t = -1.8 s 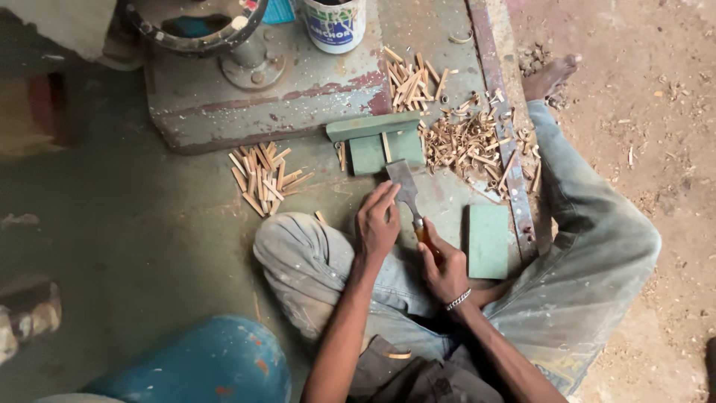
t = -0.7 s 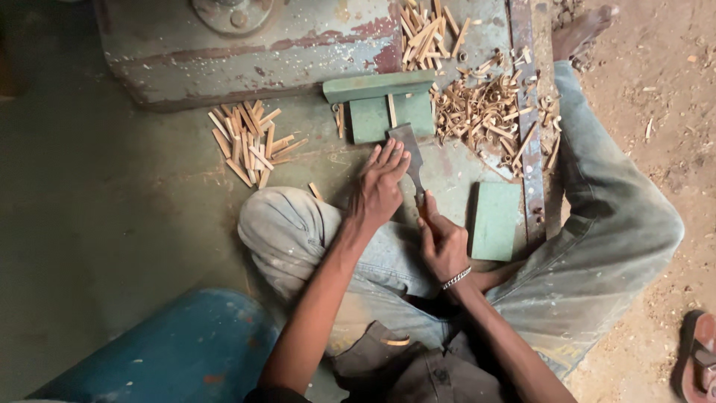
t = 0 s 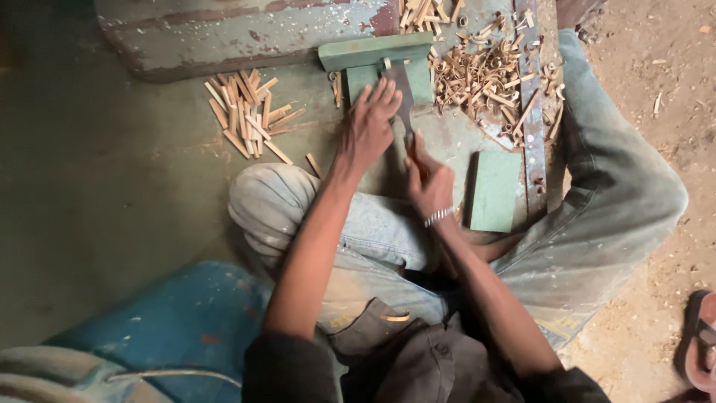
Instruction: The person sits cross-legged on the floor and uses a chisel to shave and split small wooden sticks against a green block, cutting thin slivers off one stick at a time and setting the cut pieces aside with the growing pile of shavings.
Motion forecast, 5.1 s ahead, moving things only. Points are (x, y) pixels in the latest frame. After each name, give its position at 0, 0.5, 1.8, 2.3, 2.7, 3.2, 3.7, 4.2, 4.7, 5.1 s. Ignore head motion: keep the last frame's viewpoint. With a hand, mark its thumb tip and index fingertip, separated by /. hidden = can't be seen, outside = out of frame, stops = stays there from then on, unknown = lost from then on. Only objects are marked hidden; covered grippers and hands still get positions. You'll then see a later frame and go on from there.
wide chisel with yellow-orange handle: (407, 123) (416, 121) (463, 138) (439, 143) (419, 145) (418, 144) (414, 137) (406, 112) (438, 136) (441, 133)
small pale wooden stick: (388, 69) hidden (404, 64) (397, 72) (389, 59) (389, 59) (389, 59) (389, 59) (392, 64) (396, 71)
left hand: (384, 118)/(402, 90) (371, 114)/(389, 85) (412, 66)/(401, 61) (401, 63)/(392, 68) (409, 124)/(409, 112) (412, 139)/(412, 121) (404, 125)/(410, 113) (401, 93)/(404, 80) (402, 73)/(388, 70) (393, 80)/(389, 69)
right hand: (412, 164)/(419, 135) (415, 162)/(428, 132) (456, 178)/(472, 149) (439, 182)/(452, 150) (425, 187)/(433, 159) (424, 188)/(431, 154) (418, 180)/(426, 149) (406, 153)/(416, 126) (437, 179)/(449, 150) (438, 177)/(452, 146)

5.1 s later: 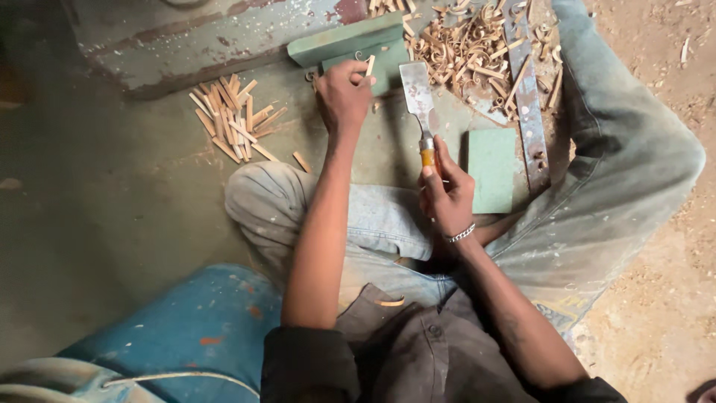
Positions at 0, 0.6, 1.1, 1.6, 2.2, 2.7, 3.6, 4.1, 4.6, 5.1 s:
wide chisel with yellow-orange handle: (424, 125) (412, 133) (403, 132) (400, 124) (392, 110) (381, 108) (422, 132) (453, 105) (446, 109) (430, 116)
small pale wooden stick: (369, 68) (373, 57) (373, 57) (373, 57) (373, 57) (373, 57) (372, 62) (396, 53) hidden hidden
left hand: (371, 77)/(366, 67) (376, 91)/(369, 82) (403, 127)/(399, 102) (399, 114)/(399, 95) (379, 79)/(385, 63) (393, 106)/(392, 83) (375, 67)/(361, 54) (384, 67)/(384, 50) outside (263, 138)/(261, 131)
right hand: (425, 170)/(437, 137) (419, 174)/(427, 139) (415, 177)/(417, 144) (410, 171)/(413, 137) (395, 145)/(402, 113) (389, 151)/(386, 146) (443, 160)/(421, 157) (456, 146)/(446, 122) (451, 147)/(441, 122) (435, 153)/(427, 124)

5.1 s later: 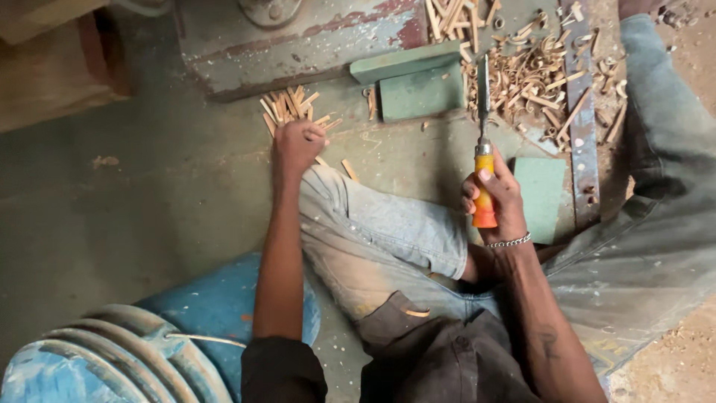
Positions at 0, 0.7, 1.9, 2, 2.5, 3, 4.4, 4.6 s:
wide chisel with yellow-orange handle: (482, 134) (476, 138) (443, 165) (443, 165) (443, 161) (443, 152) (469, 148) (455, 154)
small brown wooden stick: hidden (363, 118) (420, 90) (420, 90) (420, 90) (420, 90) (423, 87) (426, 91)
left hand: (318, 139)/(318, 133) (368, 114)/(360, 110) (435, 152)/(430, 128) (437, 153)/(432, 129) (436, 147)/(433, 124) (439, 137)/(433, 110) (420, 93)/(417, 94) (428, 86)/(426, 90)
right hand: (483, 171)/(478, 142) (471, 177)/(477, 145) (445, 205)/(451, 169) (443, 204)/(450, 169) (443, 201)/(450, 167) (445, 194)/(449, 158) (464, 183)/(473, 154) (454, 192)/(464, 161)

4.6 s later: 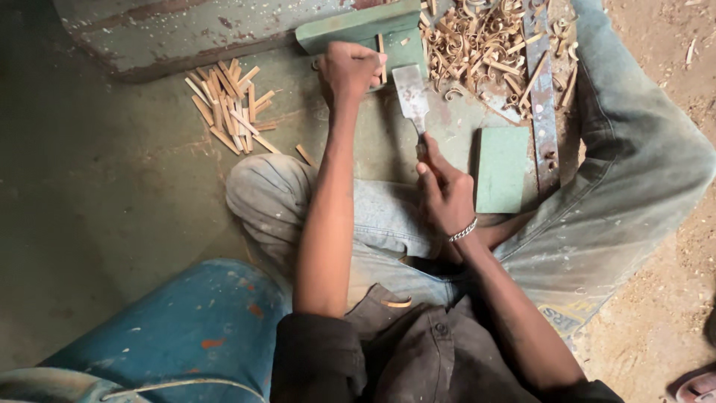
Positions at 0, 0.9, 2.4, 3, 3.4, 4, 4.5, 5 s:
wide chisel with yellow-orange handle: (420, 127) (405, 125) (406, 128) (403, 115) (396, 93) (431, 99) (448, 86) (463, 76)
left hand: (383, 53)/(380, 57) (404, 123)/(402, 96) (404, 120)/(403, 97) (406, 109)/(401, 83) (403, 84)/(397, 60) (387, 51)/(376, 30) (403, 110)/(404, 93) outside
right hand: (422, 167)/(430, 133) (410, 170)/(413, 135) (412, 172)/(411, 133) (408, 159)/(407, 124) (402, 137)/(402, 104) (435, 128)/(437, 100) (445, 124)/(452, 93) (453, 119)/(474, 83)

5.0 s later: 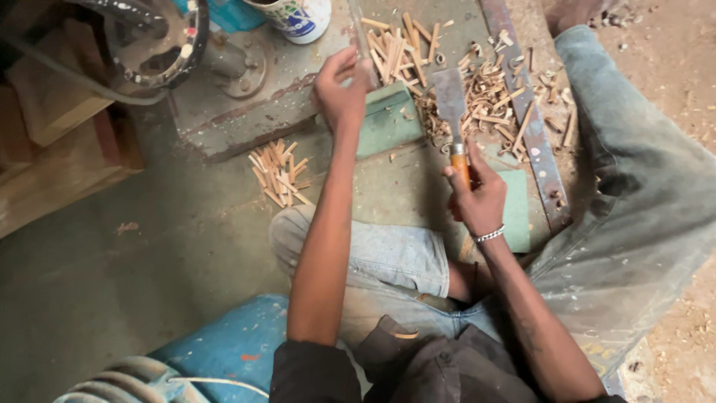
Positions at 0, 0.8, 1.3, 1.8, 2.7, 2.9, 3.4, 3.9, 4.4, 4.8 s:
wide chisel with yellow-orange handle: (455, 132) (439, 135) (435, 140) (437, 137) (418, 189) (412, 188) (415, 183) (415, 166) (422, 160) (420, 190)
small tan wooden stick: hidden hidden (342, 162) (380, 128) stops
left hand: (364, 69)/(351, 53) (331, 193)/(328, 190) (341, 162)/(335, 156) (383, 115)/(373, 118) (399, 173)/(392, 166) (404, 177)/(394, 159) (417, 186)/(399, 157) (422, 171)/(398, 137) (373, 159)/(371, 142) (410, 189)/(408, 167)
right hand: (450, 169)/(469, 137) (462, 169)/(444, 151) (439, 179)/(443, 190) (443, 181)/(447, 155) (423, 225)/(437, 216) (424, 225)/(439, 222) (424, 216)/(437, 223) (425, 200)/(437, 202) (425, 189)/(426, 208) (428, 223)/(440, 231)

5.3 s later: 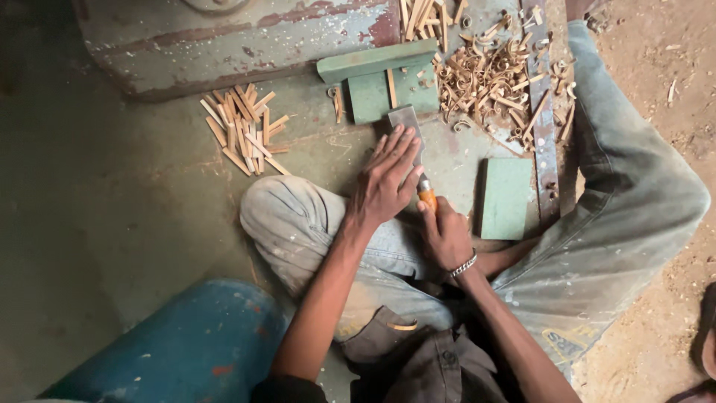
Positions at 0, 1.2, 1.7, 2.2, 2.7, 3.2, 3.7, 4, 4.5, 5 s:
wide chisel with yellow-orange handle: (417, 165) (404, 127) (444, 152) (414, 163) (409, 162) (411, 158) (406, 131) (445, 152) (441, 146) (444, 146)
left hand: (417, 168)/(416, 140) (409, 122)/(408, 99) (396, 84)/(390, 84) (382, 99)/(384, 95) (412, 160)/(406, 135) (413, 150)/(408, 130) (393, 110)/(396, 95) (394, 92)/(379, 78) outside (251, 139)/(257, 131)
right hand: (423, 205)/(430, 208) (401, 158)/(413, 175) (446, 185)/(436, 204) (418, 199)/(424, 211) (411, 196)/(421, 210) (411, 192)/(422, 205) (406, 162)/(411, 185) (442, 187)/(435, 203) (446, 177)/(432, 195) (459, 175)/(442, 199)

